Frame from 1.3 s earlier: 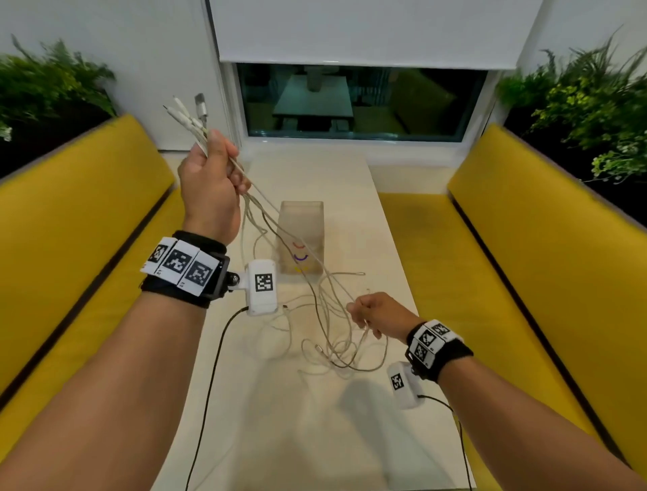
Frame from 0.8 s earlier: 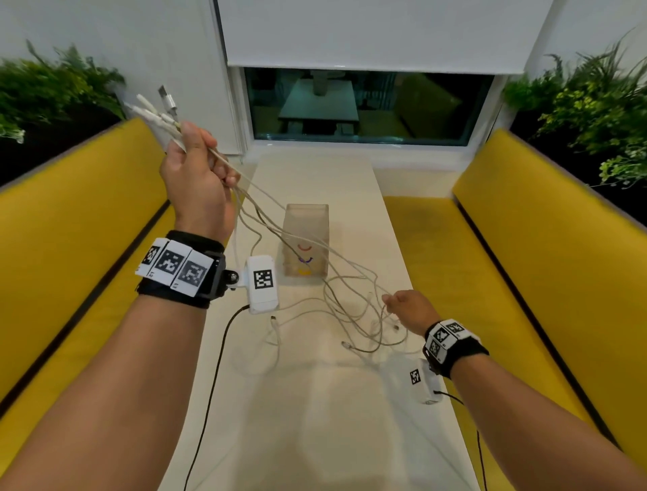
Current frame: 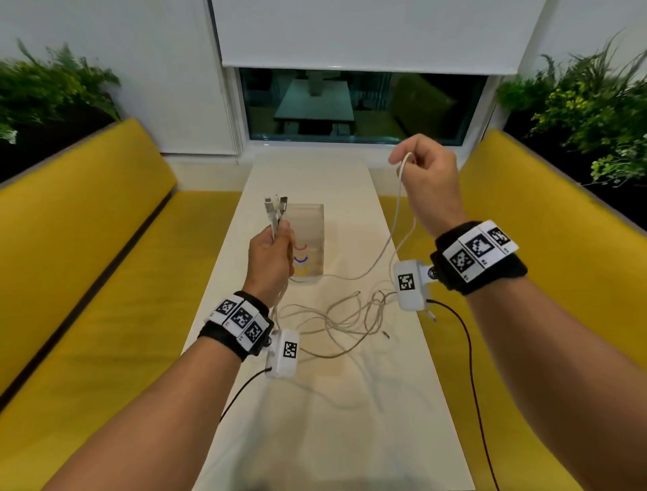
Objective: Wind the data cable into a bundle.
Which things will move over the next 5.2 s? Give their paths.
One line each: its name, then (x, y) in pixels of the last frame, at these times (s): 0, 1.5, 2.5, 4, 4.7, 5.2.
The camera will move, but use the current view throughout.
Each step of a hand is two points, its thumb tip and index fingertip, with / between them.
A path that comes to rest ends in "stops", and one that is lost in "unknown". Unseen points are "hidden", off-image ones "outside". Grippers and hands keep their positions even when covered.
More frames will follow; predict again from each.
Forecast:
bunch of white data cables: (336, 320) (327, 214) (313, 328) (314, 352) (320, 310) (314, 308)
left hand: (282, 223)/(288, 244) (225, 178)/(224, 194) (292, 266)/(290, 280) (299, 299)/(298, 312) (318, 305)/(311, 335) (299, 299)/(290, 320)
right hand: (406, 169)/(392, 163) (354, 198)/(369, 213) (282, 294)/(282, 307) (322, 350)/(338, 363) (318, 322)/(333, 326) (325, 302)/(346, 318)

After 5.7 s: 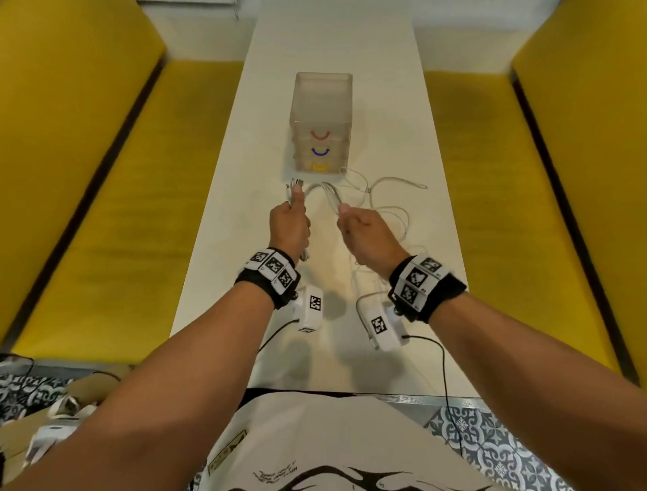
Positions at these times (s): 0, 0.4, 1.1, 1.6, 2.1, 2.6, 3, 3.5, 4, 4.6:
bunch of white data cables: (328, 192) (319, 205) (320, 223) (307, 243) (296, 219) (328, 215) (327, 214) (293, 203) (321, 200) (308, 198)
left hand: (297, 186)/(301, 216) (337, 186)/(320, 216) (326, 197)/(331, 218) (307, 183)/(300, 205) (320, 192)/(297, 211) (345, 201)/(341, 214) (344, 210)/(334, 227) (297, 186)/(300, 205) (317, 181)/(318, 198) (323, 183)/(321, 194)
right hand: (340, 212)/(351, 234) (324, 233)/(322, 259) (324, 242)/(339, 264) (334, 260)/(365, 276) (361, 231)/(364, 246) (336, 190)/(349, 209) (342, 190)/(367, 219) (363, 200)/(382, 220) (331, 220)/(341, 244) (327, 241)/(348, 265)

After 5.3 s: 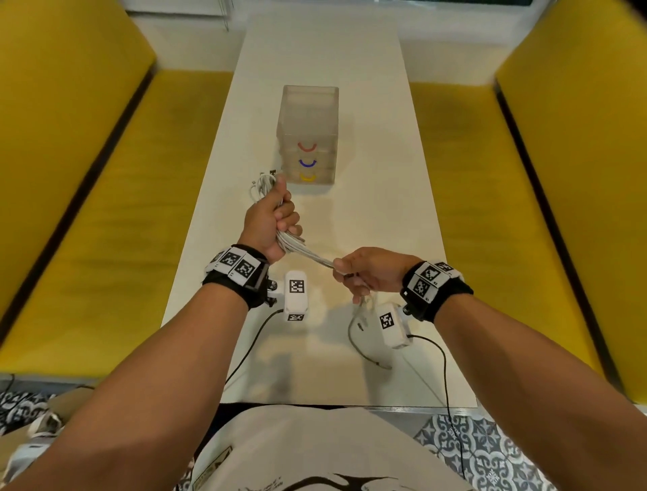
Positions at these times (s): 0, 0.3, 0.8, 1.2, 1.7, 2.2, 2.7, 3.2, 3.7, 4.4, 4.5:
bunch of white data cables: (283, 229) (303, 227) (320, 237) (317, 236) (305, 234) (298, 214) (314, 213) (305, 218) (297, 219) (307, 232) (308, 230)
left hand: (282, 176)/(286, 198) (335, 213)/(311, 226) (342, 246)/(339, 243) (335, 243)/(335, 242) (328, 226)/(316, 241) (318, 195)/(306, 217) (338, 206)/(326, 219) (317, 207)/(318, 217) (323, 224)/(310, 221) (322, 207)/(320, 220) (330, 209)/(323, 218)
right hand: (330, 265)/(340, 281) (334, 253)/(334, 258) (335, 227)/(343, 214) (330, 225)/(350, 236) (331, 225)/(353, 245) (365, 189)/(355, 209) (329, 222)/(325, 240) (318, 249)/(322, 245) (332, 259)/(331, 255) (333, 277)/(317, 275) (335, 282)/(319, 278)

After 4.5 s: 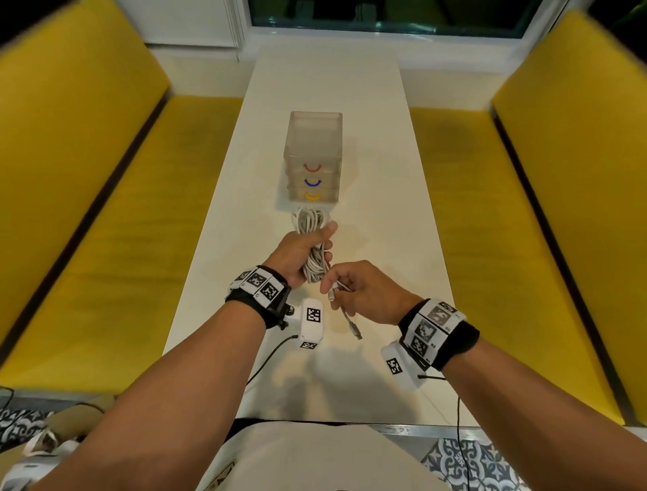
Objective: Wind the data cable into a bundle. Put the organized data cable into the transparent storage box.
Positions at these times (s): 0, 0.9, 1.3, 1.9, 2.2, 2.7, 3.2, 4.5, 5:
bunch of white data cables: (313, 246) (319, 235) (313, 233) (310, 241) (295, 231) (267, 196) (262, 162) (324, 158) (329, 163)
transparent drawer with red handle: (313, 147) (313, 147) (313, 147) (313, 147) (313, 147) (313, 147) (313, 143) (314, 178) (315, 177)
left hand: (335, 226)/(328, 235) (336, 232)/(328, 238) (333, 224)/(326, 241) (327, 241)/(326, 253) (310, 221)/(307, 243) (286, 186)/(279, 205) (278, 153)/(276, 168) (321, 169)/(315, 152) (342, 166)/(321, 156)
right hand: (339, 296)/(324, 292) (332, 289)/(320, 282) (337, 246)/(329, 269) (323, 274)/(319, 268) (329, 262)/(324, 277) (325, 203)/(320, 203) (315, 171)/(310, 169) (316, 210)/(310, 213) (318, 216)/(311, 211)

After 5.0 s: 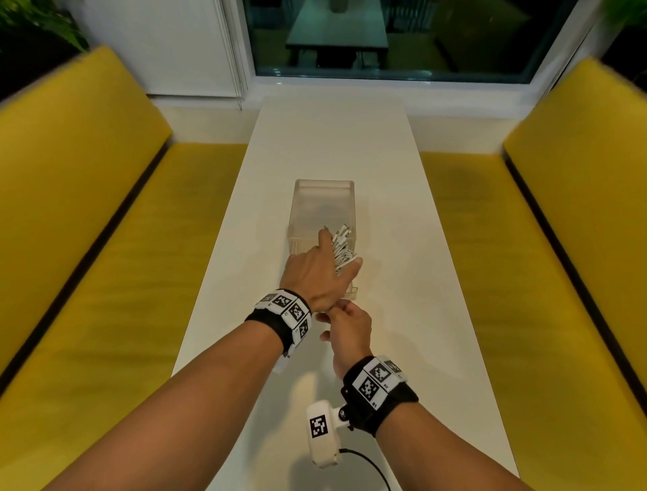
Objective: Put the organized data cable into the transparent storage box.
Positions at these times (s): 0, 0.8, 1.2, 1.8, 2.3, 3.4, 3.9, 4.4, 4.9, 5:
bunch of white data cables: (341, 251) (341, 258) (339, 261) (337, 265) (336, 267) (334, 261) (334, 265) stops
left hand: (358, 257)/(331, 240) (337, 245)/(329, 250) (341, 257)/(340, 238) (336, 260)/(338, 263) (336, 257)/(334, 266) (325, 255)/(325, 262) (325, 253)/(323, 256) (325, 246)/(323, 252) (342, 280)/(336, 263) (337, 285)/(338, 265)
right hand: (328, 313)/(320, 307) (346, 286)/(350, 298) (347, 284)/(354, 292) (346, 287)/(353, 294) (346, 287)/(352, 294) (345, 287)/(338, 298) (340, 293)/(343, 302) (332, 294)/(342, 301) (336, 289)/(332, 300) (337, 289)/(334, 299)

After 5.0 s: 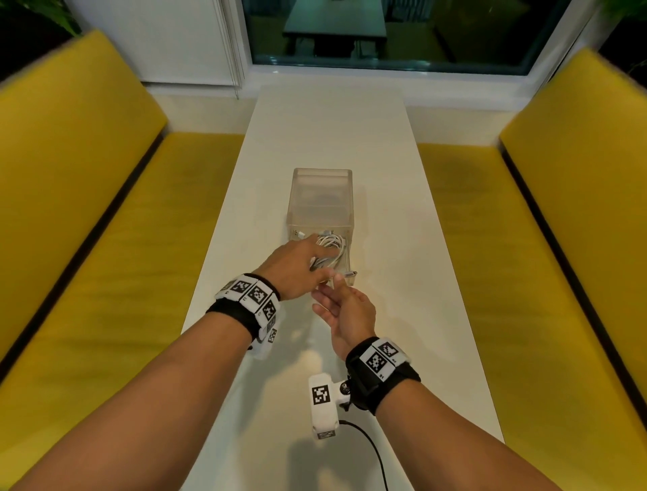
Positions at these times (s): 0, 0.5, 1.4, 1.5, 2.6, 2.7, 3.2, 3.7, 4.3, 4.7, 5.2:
bunch of white data cables: (328, 250) (332, 249) (327, 251) (328, 250) (339, 244) (340, 246) (331, 247) (332, 247) (335, 247) (327, 247) (327, 242)
left hand: (335, 270)/(336, 252) (335, 269)/(327, 268) (334, 262)/(323, 251) (338, 265)/(320, 260) (365, 260)/(329, 262) (356, 254)/(329, 263) (333, 248)/(320, 246) (327, 246)/(317, 248) (329, 242)/(321, 251) (306, 262)/(310, 268) (315, 255)/(313, 262)
right hand: (335, 275)/(332, 286) (337, 273)/(335, 285) (315, 292)/(314, 290) (316, 292)/(314, 287) (331, 285)/(333, 281) (332, 286)/(336, 285) (321, 286)/(319, 289) (322, 284)/(321, 282) (329, 281)/(327, 280) (328, 284)/(324, 285) (322, 282)/(320, 282)

